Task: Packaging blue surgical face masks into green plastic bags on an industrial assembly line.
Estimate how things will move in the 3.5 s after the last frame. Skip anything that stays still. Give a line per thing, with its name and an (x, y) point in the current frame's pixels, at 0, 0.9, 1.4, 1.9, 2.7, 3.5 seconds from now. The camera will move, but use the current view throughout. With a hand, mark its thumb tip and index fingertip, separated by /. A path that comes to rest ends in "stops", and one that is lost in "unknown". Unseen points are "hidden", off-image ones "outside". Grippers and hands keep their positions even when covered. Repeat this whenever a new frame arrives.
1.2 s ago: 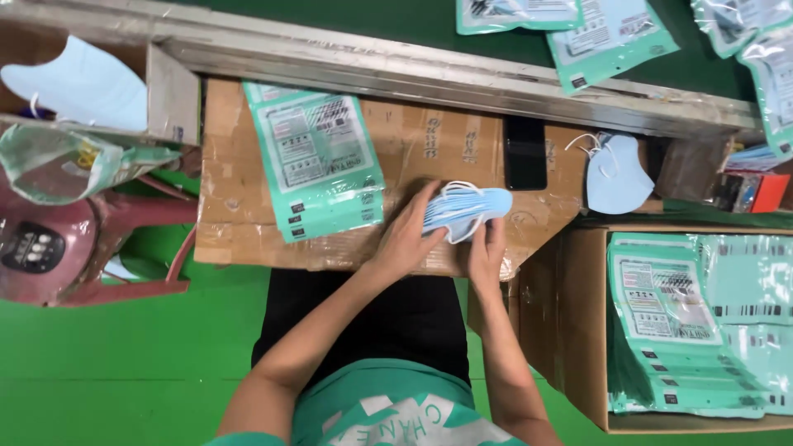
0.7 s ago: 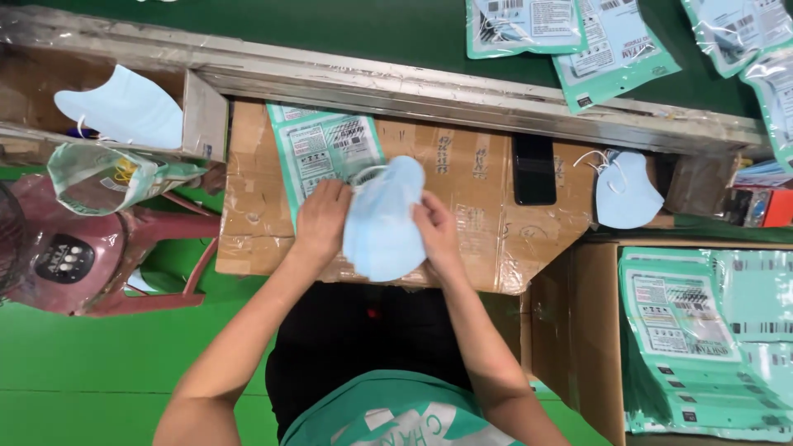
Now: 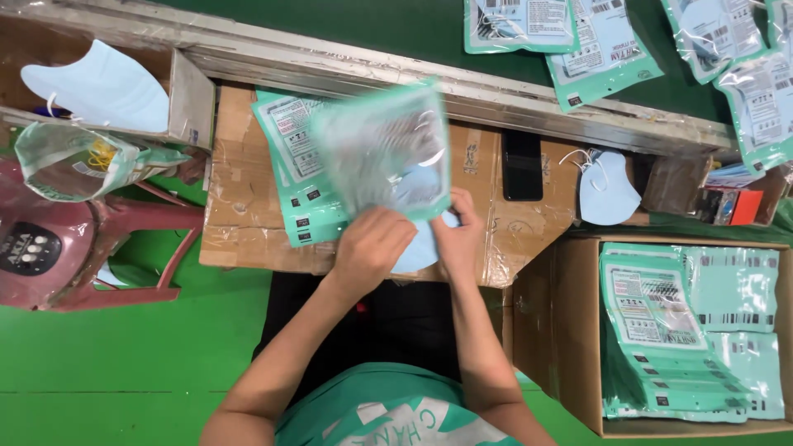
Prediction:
stack of blue face masks: (418, 217) (435, 212) (427, 218) (415, 300) (395, 318) (494, 233)
green printed plastic bag: (387, 151) (395, 200) (394, 216) (409, 302) (401, 306) (502, 222)
left hand: (412, 239)/(409, 234) (435, 267)/(439, 251) (420, 279)/(403, 261) (412, 299)/(411, 280) (369, 278)/(365, 275) (358, 254)/(354, 223)
right hand: (425, 210)/(431, 200) (462, 248)/(450, 234) (497, 264)/(495, 223) (443, 290)/(433, 273) (446, 251)/(448, 255) (526, 251)/(528, 236)

